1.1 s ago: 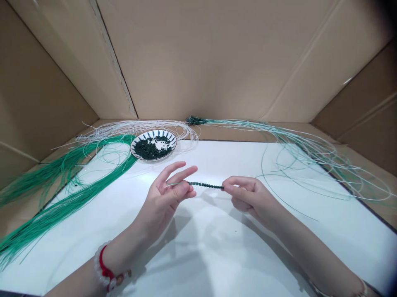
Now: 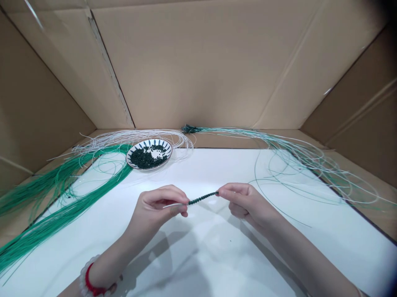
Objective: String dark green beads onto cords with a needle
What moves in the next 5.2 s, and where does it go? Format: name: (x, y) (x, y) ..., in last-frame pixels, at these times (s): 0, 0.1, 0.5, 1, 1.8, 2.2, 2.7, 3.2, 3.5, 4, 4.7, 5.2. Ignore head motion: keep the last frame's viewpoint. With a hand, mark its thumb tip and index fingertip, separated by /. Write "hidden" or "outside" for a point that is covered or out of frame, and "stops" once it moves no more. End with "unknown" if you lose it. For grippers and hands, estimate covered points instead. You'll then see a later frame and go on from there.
cord strung with dark green beads: (203, 198) (203, 203) (209, 210) (217, 224) (213, 215) (208, 202) (208, 206) (211, 209) (211, 211) (207, 218) (206, 216) (204, 215)
left hand: (191, 207)/(186, 206) (192, 213)/(188, 212) (193, 214)/(193, 222) (209, 247)/(205, 250) (205, 228)/(204, 232) (185, 204)/(195, 200) (184, 205)/(196, 205) (190, 205)/(197, 214) (190, 208)/(200, 212) (197, 220)/(207, 218) (192, 217)/(198, 218) (190, 217)/(196, 219)
right hand: (215, 192)/(218, 201) (215, 193)/(218, 202) (219, 193)/(221, 203) (219, 198)/(218, 205) (218, 198)/(218, 203) (224, 207)/(216, 195) (212, 211)/(211, 209) (214, 217)/(216, 215) (216, 220)/(217, 218) (212, 227)/(211, 223) (213, 222)/(215, 224) (211, 220)/(213, 224)

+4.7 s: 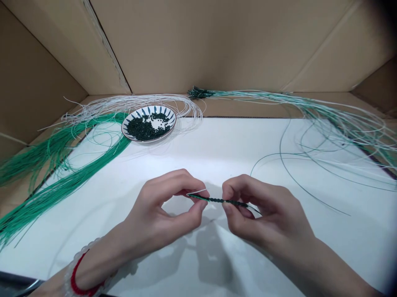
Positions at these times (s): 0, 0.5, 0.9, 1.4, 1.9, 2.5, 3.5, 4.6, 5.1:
cord strung with dark green beads: (217, 200) (215, 199) (216, 200) (216, 200) (210, 181) (207, 184) (199, 92) hidden hidden
left hand: (199, 201)/(208, 204) (196, 201)/(204, 204) (196, 201)/(201, 205) (195, 202)/(201, 207) (190, 184)/(190, 186) (200, 182)/(204, 188) (202, 96)/(198, 93) unknown
right hand: (225, 207)/(230, 212) (223, 204)/(227, 211) (221, 205)/(226, 210) (222, 206)/(226, 211) (228, 187)/(232, 190) (222, 191)/(220, 193) (286, 84)/(291, 78) unknown

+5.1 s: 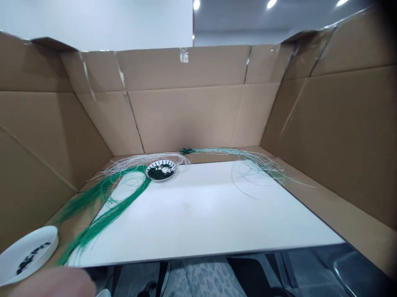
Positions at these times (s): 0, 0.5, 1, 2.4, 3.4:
thin green cord: hidden hidden hidden (93, 238) (147, 213)
thin white cord: hidden hidden (172, 181) (147, 208) (149, 209)

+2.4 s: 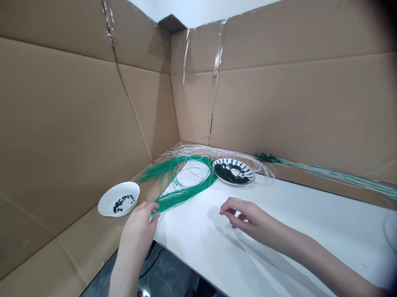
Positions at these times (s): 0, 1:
thin green cord: (159, 210) (232, 224)
thin white cord: (221, 212) (236, 221)
left hand: (157, 213)/(162, 208) (235, 221)/(231, 216)
right hand: (227, 211)/(222, 218) (236, 225)/(238, 232)

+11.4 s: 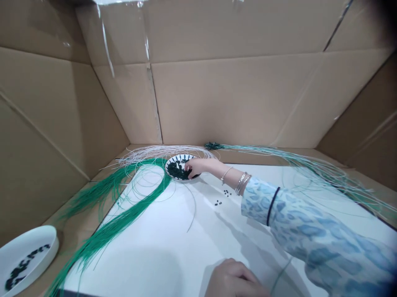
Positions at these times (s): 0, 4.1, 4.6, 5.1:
right hand: (185, 172)/(184, 170) (248, 189)/(248, 191) (200, 155)/(198, 156) (171, 157)/(170, 157)

